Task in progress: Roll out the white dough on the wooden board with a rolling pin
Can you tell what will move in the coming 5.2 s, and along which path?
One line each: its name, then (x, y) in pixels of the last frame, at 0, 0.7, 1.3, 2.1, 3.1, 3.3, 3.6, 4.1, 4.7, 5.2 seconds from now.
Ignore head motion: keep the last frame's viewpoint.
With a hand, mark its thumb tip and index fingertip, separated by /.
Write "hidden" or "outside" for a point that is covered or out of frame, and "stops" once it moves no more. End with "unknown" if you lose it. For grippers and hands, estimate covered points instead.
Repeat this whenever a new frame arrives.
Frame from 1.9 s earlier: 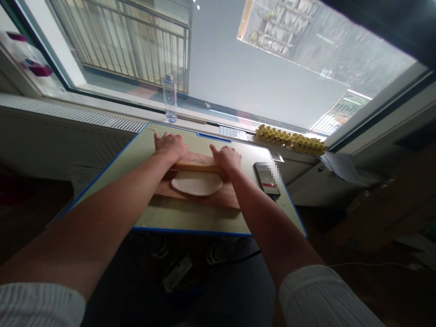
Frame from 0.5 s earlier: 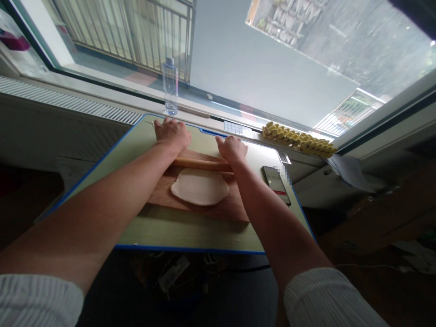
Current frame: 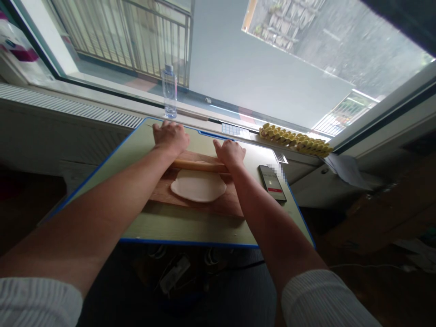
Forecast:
wooden rolling pin: (199, 166) (199, 171) (199, 178) (200, 196) (198, 184) (198, 184) (198, 181) (197, 179) (197, 175) (198, 175)
left hand: (186, 133)/(182, 130) (188, 144)/(185, 142) (188, 154)/(185, 148) (185, 184)/(186, 169) (187, 168)/(187, 158) (188, 168)/(187, 157) (190, 166)/(188, 156) (192, 163)/(189, 152) (192, 157)/(187, 150) (190, 153)/(186, 148)
right hand: (215, 139)/(222, 149) (213, 150)/(222, 152) (213, 160)/(222, 158) (216, 189)/(229, 177) (217, 177)/(219, 170) (218, 175)/(219, 168) (217, 173)/(218, 164) (211, 168)/(217, 162) unknown

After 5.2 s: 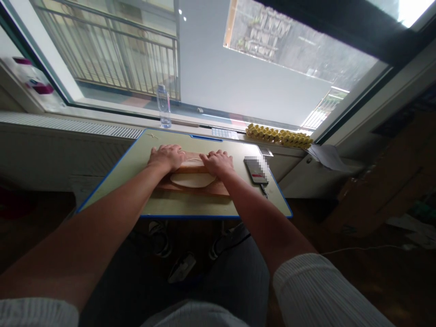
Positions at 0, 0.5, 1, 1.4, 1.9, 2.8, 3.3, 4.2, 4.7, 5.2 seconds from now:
left hand: (184, 152)/(181, 149) (181, 148)/(178, 151) (180, 146)/(178, 149) (180, 145)/(177, 146) (177, 143)/(176, 143) (177, 133)/(176, 134) (179, 132)/(177, 133) (181, 135)/(180, 132) (179, 136)/(179, 135) (180, 141)/(179, 139)
right hand: (201, 154)/(209, 157) (202, 151)/(210, 155) (201, 148)/(209, 154) (204, 145)/(211, 154) (205, 140)/(211, 149) (205, 137)/(209, 144) (205, 137)/(209, 143) (205, 136)/(209, 144) (205, 139)/(210, 146) (204, 146)/(211, 149)

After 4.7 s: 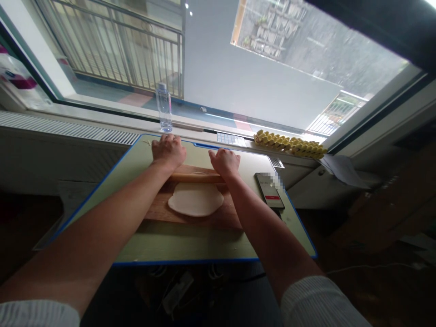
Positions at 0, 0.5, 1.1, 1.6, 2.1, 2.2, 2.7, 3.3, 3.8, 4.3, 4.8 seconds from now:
wooden rolling pin: (196, 178) (196, 181) (196, 193) (198, 212) (199, 215) (199, 214) (199, 202) (198, 192) (198, 190) (198, 187) (197, 183)
left hand: (180, 146)/(180, 143) (182, 153)/(181, 149) (184, 175)/(182, 168) (183, 205)/(183, 186) (184, 210)/(182, 189) (185, 207)/(183, 188) (187, 189)/(186, 176) (191, 175)/(187, 165) (192, 171)/(188, 164) (193, 168)/(189, 163) (191, 159)/(184, 159)
right hand: (211, 150)/(216, 157) (210, 158)/(217, 160) (214, 180)/(219, 174) (216, 208)/(226, 190) (211, 218)/(226, 198) (212, 215)/(226, 196) (213, 194)/(222, 185) (213, 180)/(216, 176) (211, 177)/(215, 172) (210, 173)/(215, 173) (210, 166)/(218, 170)

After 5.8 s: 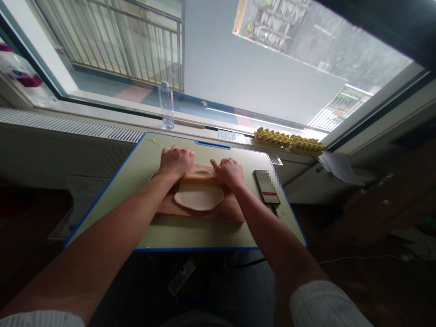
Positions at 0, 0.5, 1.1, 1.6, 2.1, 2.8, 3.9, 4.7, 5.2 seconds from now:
wooden rolling pin: (200, 181) (199, 185) (199, 185) (200, 180) (199, 175) (199, 169) (199, 173) (201, 187) (199, 181)
left hand: (193, 153)/(189, 157) (192, 161)/(189, 166) (190, 169)/(192, 161) (195, 164)/(191, 164) (195, 158)/(190, 161) (194, 150)/(189, 156) (192, 153)/(189, 157) (193, 176)/(191, 167) (192, 171)/(189, 161)
right hand: (211, 159)/(219, 167) (211, 173)/(217, 171) (211, 173)/(215, 165) (211, 167)/(216, 170) (211, 162)/(215, 168) (210, 154)/(216, 163) (212, 156)/(217, 160) (216, 174)/(219, 170) (214, 169)/(217, 168)

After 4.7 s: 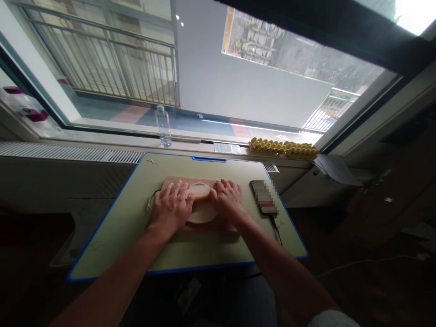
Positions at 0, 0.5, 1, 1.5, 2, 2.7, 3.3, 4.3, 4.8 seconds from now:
wooden rolling pin: (199, 203) (198, 196) (197, 190) (196, 186) (197, 190) (200, 200) (202, 192) (203, 201) (197, 215)
left hand: (191, 194)/(189, 184) (190, 188)/(187, 178) (190, 179)/(186, 175) (189, 171)/(185, 173) (192, 178)/(188, 175) (194, 190)/(196, 182) (201, 175)/(199, 169) (197, 192)/(194, 180) (188, 213)/(186, 205)
right hand: (213, 189)/(216, 184) (211, 184)/(214, 182) (207, 177)/(209, 171) (203, 169)/(208, 166) (207, 176)/(211, 170) (209, 189)/(217, 180) (212, 173)/(218, 172) (214, 188)/(221, 178) (212, 198)/(212, 185)

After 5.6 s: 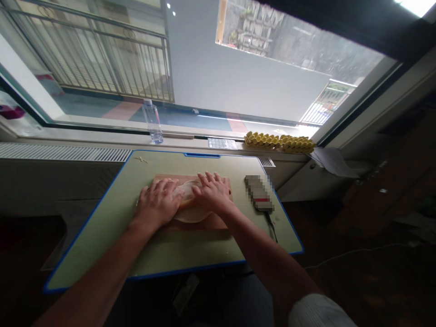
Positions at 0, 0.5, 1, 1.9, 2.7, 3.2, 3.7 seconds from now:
wooden rolling pin: (187, 203) (185, 197) (185, 196) (188, 199) (191, 187) (190, 188) (190, 198)
left hand: (180, 192)/(176, 181) (177, 177)/(174, 169) (177, 174)/(175, 172) (177, 185)/(178, 176) (183, 169)/(179, 171) (180, 170)/(177, 174) (180, 184)/(180, 177)
right hand: (194, 186)/(199, 174) (192, 172)/(198, 168) (194, 174)/(200, 169) (201, 188)/(209, 178) (200, 170)/(209, 168) (200, 170)/(207, 168) (203, 183)/(209, 175)

